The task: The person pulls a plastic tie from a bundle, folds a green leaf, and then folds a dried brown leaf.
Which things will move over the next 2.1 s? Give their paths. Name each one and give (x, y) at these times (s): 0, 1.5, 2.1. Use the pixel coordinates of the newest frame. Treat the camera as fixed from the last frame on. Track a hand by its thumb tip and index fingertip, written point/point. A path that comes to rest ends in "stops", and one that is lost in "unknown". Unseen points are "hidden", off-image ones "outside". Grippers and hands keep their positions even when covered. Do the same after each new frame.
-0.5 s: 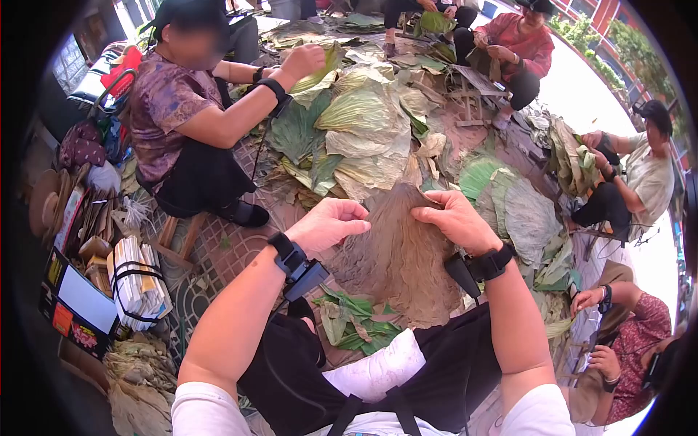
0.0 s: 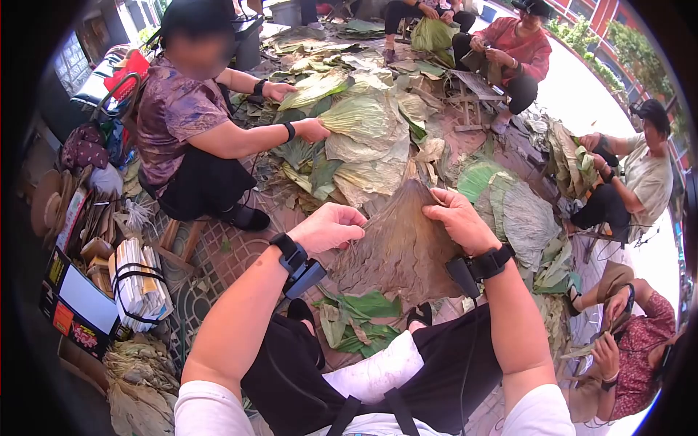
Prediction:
left hand: (365, 236)/(367, 230) (361, 214)/(362, 216) (386, 216)/(388, 207)
right hand: (425, 210)/(419, 199) (442, 191)/(438, 185) (416, 211)/(411, 205)

